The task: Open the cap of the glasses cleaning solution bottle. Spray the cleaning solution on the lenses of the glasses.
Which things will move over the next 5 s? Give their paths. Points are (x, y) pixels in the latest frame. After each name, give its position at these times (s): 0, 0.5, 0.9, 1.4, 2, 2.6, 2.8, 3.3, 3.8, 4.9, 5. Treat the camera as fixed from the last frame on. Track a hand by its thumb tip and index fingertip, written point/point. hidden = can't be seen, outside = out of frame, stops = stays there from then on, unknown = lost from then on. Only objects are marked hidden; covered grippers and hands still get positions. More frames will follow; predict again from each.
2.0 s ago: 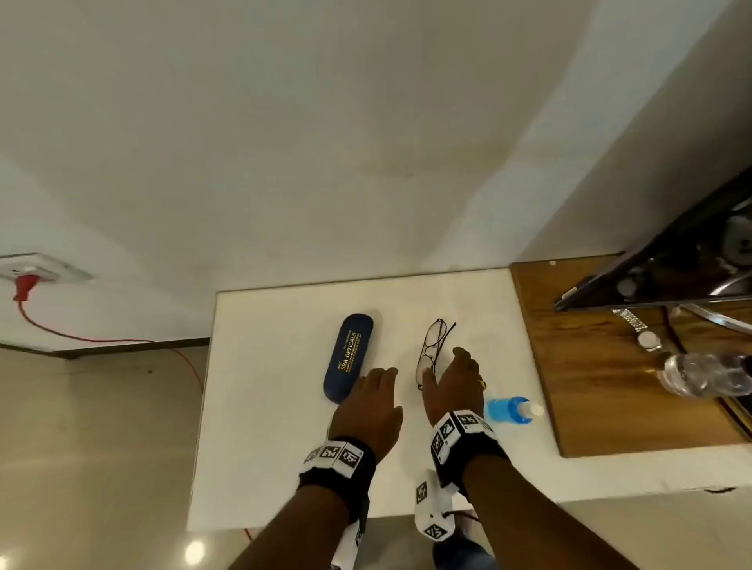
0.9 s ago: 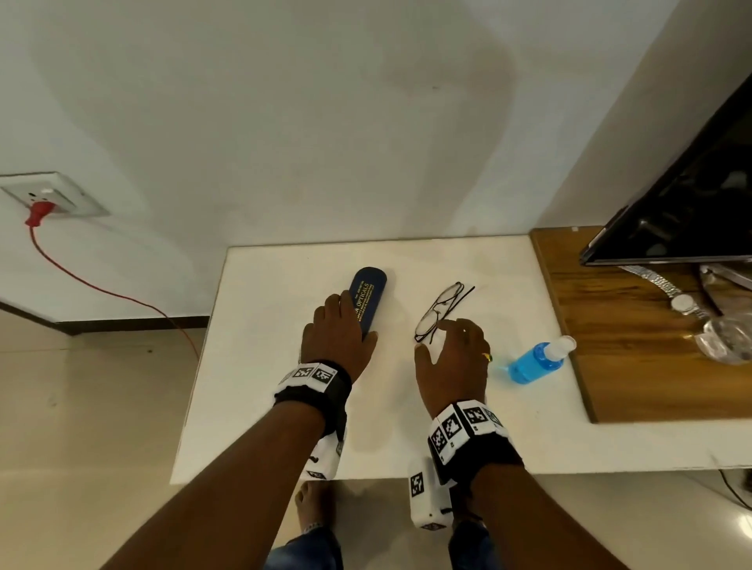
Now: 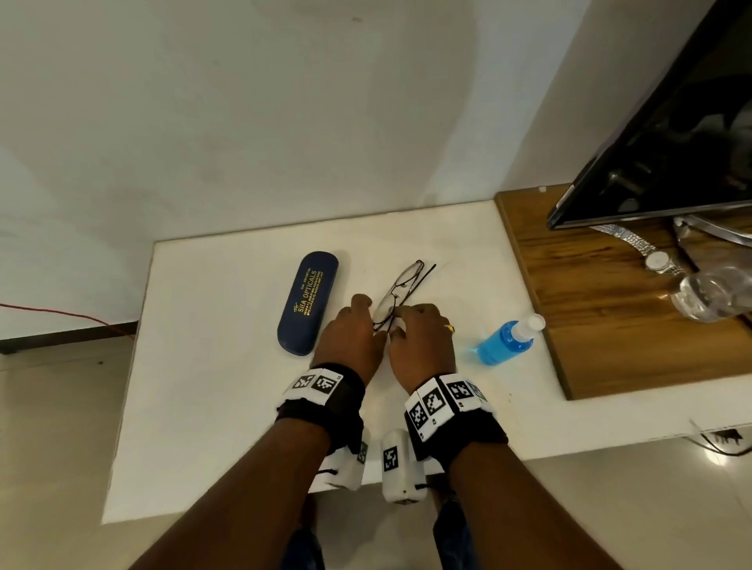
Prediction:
blue spray bottle: (508, 342) (508, 342) (526, 350) (505, 330) (482, 327) (499, 325) (485, 350) (491, 346) (523, 320) (549, 321) (551, 322)
clear bottle cap: (530, 327) (527, 324) (525, 322) (502, 283) (480, 293) (489, 288) (496, 300) (476, 315) (460, 327) (487, 341) (487, 341)
left hand: (384, 329)/(369, 303) (450, 326)/(452, 295) (528, 336)/(540, 309) (494, 269)/(508, 265) (471, 280)/(480, 287) (486, 279)/(486, 282) (484, 280)/(498, 280) (461, 241)/(467, 252) (463, 337)/(465, 321) (465, 354)/(463, 318) (450, 343)/(453, 311)
right hand: (398, 325)/(397, 305) (490, 307)/(498, 322) (505, 359)/(510, 320) (475, 321)/(483, 304) (457, 317)/(461, 308) (461, 315)/(470, 297) (472, 308)/(465, 301) (480, 305)/(466, 307) (517, 299)/(518, 282) (515, 301)/(534, 277) (516, 300)/(540, 273)

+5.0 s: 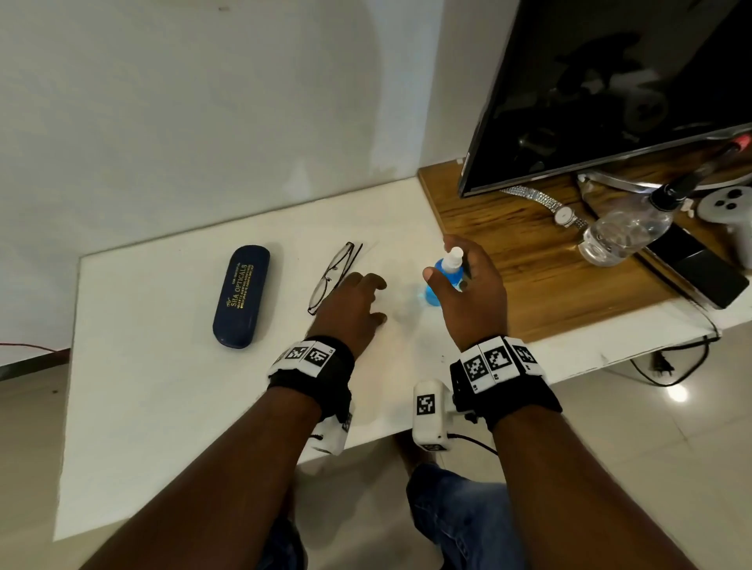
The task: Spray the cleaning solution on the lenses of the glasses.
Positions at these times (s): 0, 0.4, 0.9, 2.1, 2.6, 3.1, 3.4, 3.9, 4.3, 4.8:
blue spray bottle: (444, 280) (409, 272) (409, 272) (409, 272) (409, 272) (409, 272) (409, 272) (409, 272) (433, 275) (376, 272)
thin-framed glasses: (334, 276) (338, 271) (320, 277) (317, 296) (311, 304) (317, 292) (325, 294) (301, 221) (350, 233) (325, 227)
left hand: (383, 316)/(382, 286) (333, 291)/(313, 278) (300, 290)/(296, 298) (281, 299)/(277, 298) (247, 279)/(245, 281) (251, 300)/(272, 288) (271, 308)/(284, 306) (266, 271)/(274, 272) (317, 278)/(326, 276) (301, 263)/(311, 259)
right hand: (430, 267)/(450, 239) (401, 236)/(399, 219) (362, 291)/(351, 287) (354, 284)/(350, 280) (364, 278)/(365, 276) (372, 258)/(371, 254) (378, 256)/(374, 250) (478, 225)/(482, 204) (434, 281)/(441, 255) (406, 247)/(391, 234)

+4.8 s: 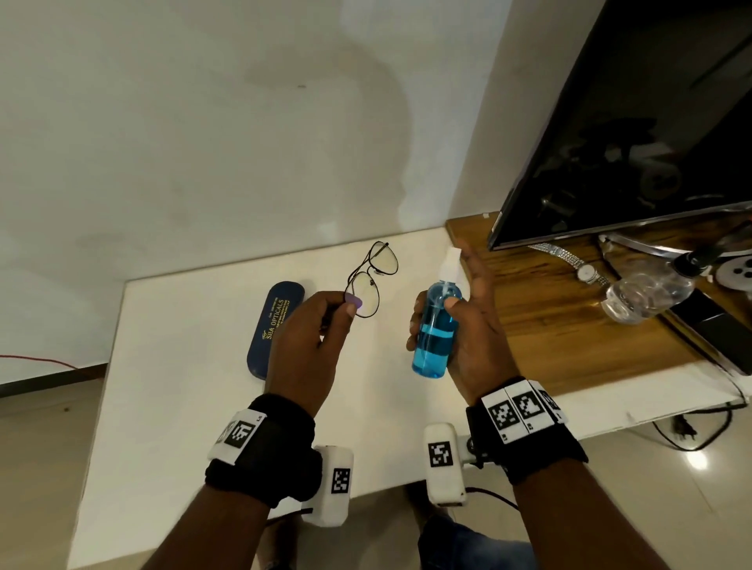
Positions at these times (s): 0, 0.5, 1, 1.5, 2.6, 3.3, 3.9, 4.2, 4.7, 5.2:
blue spray bottle: (437, 323) (403, 336) (363, 329) (350, 333) (401, 309) (410, 312) (418, 316) (421, 316) (396, 329) (411, 339)
thin-framed glasses: (371, 273) (357, 274) (350, 293) (344, 285) (349, 299) (342, 295) (322, 269) (317, 283) (321, 310) (340, 317)
left hand: (347, 305)/(355, 301) (338, 308)/(346, 300) (310, 312)/(320, 324) (303, 310)/(312, 320) (293, 324)/(309, 338) (287, 321)/(303, 336) (261, 297)/(286, 312) (240, 304)/(266, 322) (249, 324)/(275, 334) (286, 345)/(291, 320)
right hand: (443, 295)/(431, 283) (425, 298)/(413, 249) (365, 323)/(368, 267) (356, 333)/(349, 283) (400, 307)/(400, 256) (407, 306)/(405, 262) (402, 301)/(420, 288) (405, 297)/(421, 297) (383, 306)/(396, 294) (393, 320)/(403, 310)

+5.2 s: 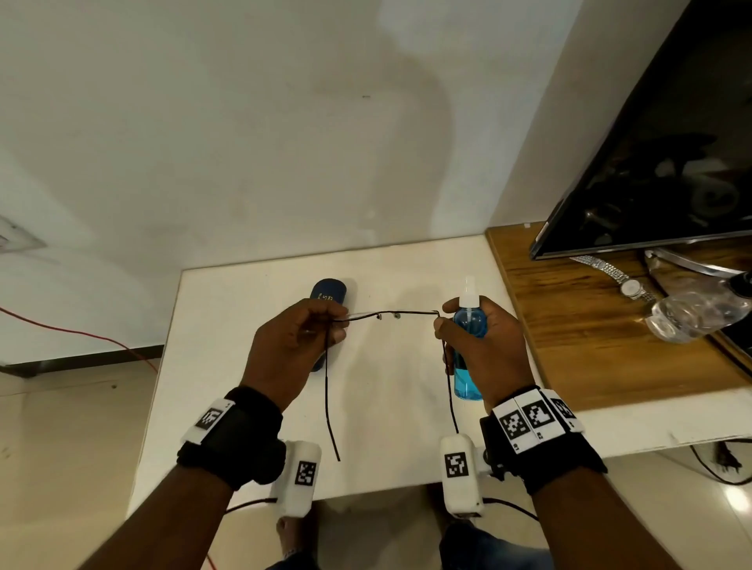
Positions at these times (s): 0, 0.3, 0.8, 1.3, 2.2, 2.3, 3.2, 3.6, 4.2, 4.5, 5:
blue spray bottle: (469, 335) (474, 341) (461, 352) (461, 351) (413, 339) (415, 340) (435, 336) (442, 336) (525, 322) (520, 331) (512, 337)
thin-framed glasses: (387, 314) (402, 307) (404, 293) (392, 318) (387, 329) (389, 330) (369, 321) (369, 322) (381, 345) (384, 349) (394, 365)
left hand: (334, 337)/(343, 313) (347, 331)/(341, 313) (362, 280)/(370, 259) (346, 305)/(347, 315) (342, 310)/(341, 330) (342, 310)/(343, 330) (323, 308)/(324, 324) (328, 307)/(325, 326) (334, 334)/(336, 349) (338, 337)/(339, 349) (349, 354)/(352, 367)
right hand: (437, 320)/(447, 311) (446, 320)/(454, 311) (429, 332)/(438, 321) (452, 304)/(442, 310) (395, 335)/(391, 295) (396, 334)/(392, 295) (420, 331)/(422, 291) (423, 328)/(430, 276) (514, 309)/(527, 307) (507, 317)/(521, 313) (505, 305)/(533, 292)

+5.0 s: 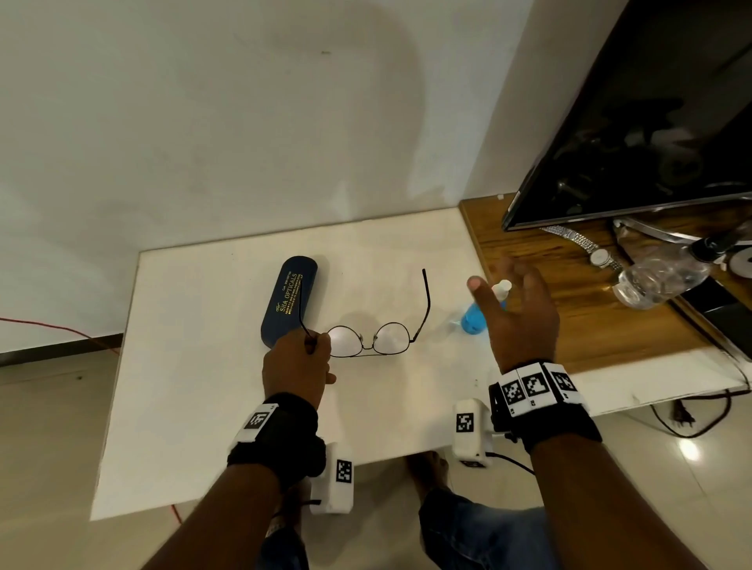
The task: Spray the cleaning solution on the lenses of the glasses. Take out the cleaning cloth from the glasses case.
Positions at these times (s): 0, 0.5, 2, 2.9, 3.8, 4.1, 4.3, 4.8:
thin-framed glasses: (368, 342) (353, 322) (372, 320) (344, 394) stops
dark blue glasses case: (289, 300) (289, 300) (283, 294) (335, 328) (354, 305) (336, 320) (337, 328) (316, 328)
left hand: (321, 333)/(324, 345) (306, 317)/(309, 329) (313, 318)/(271, 305) (318, 319)/(323, 256) (349, 301)/(348, 277) (343, 301)/(338, 292) (338, 312)/(341, 298) (297, 334)/(298, 287)
right hand: (477, 277)/(504, 263) (429, 275)/(397, 314) (409, 313)/(420, 333) (363, 316)/(343, 317) (352, 330)/(378, 284) (354, 320)/(351, 294) (356, 322)/(351, 317) (361, 283)/(352, 267)

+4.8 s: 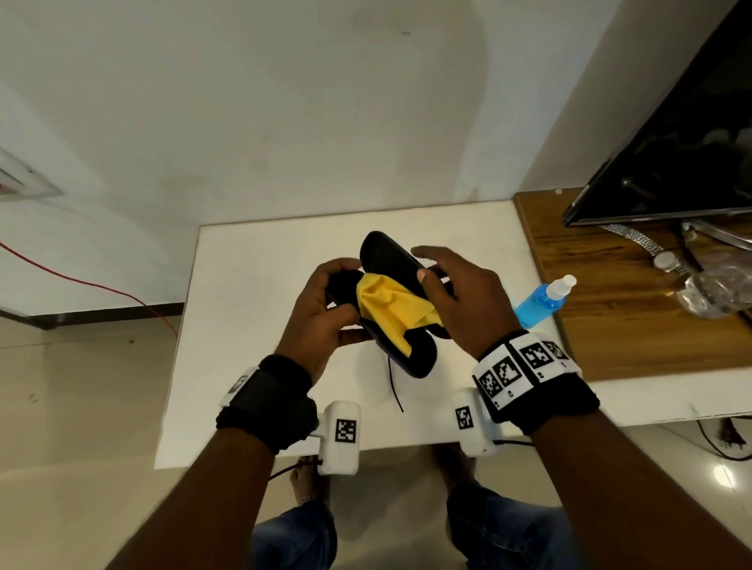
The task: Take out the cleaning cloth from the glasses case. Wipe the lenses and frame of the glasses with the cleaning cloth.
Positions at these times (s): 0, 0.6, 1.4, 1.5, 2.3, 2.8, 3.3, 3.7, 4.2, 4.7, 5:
thin-framed glasses: (395, 384) (395, 384) (395, 384) (395, 384) (475, 316) (477, 317) (395, 316) (374, 283) (374, 296) (374, 283) (380, 285)
dark blue glasses case: (394, 306) (357, 288) (314, 277) stops
yellow cleaning cloth: (395, 309) (358, 301) (450, 319) (456, 321) (499, 370) (499, 381) (492, 373) (486, 341) (393, 362) (411, 334) (415, 335)
left hand: (356, 314)/(360, 268) (323, 311)/(320, 276) (305, 304)/(280, 285) (302, 307)/(277, 287) (452, 317)/(470, 301) (459, 307)/(474, 305) (411, 290)/(417, 293) (330, 272)/(339, 267) (312, 303)/(312, 298) (323, 303)/(320, 297) (330, 306)/(326, 300)
right hand: (424, 268)/(414, 252) (371, 291)/(371, 285) (458, 301)/(458, 305) (466, 304)/(466, 309) (520, 330)/(514, 341) (509, 337)/(509, 350) (506, 336)/(504, 348) (510, 316)/(496, 313) (409, 345)/(411, 337) (434, 315)/(431, 325) (442, 312)/(430, 331)

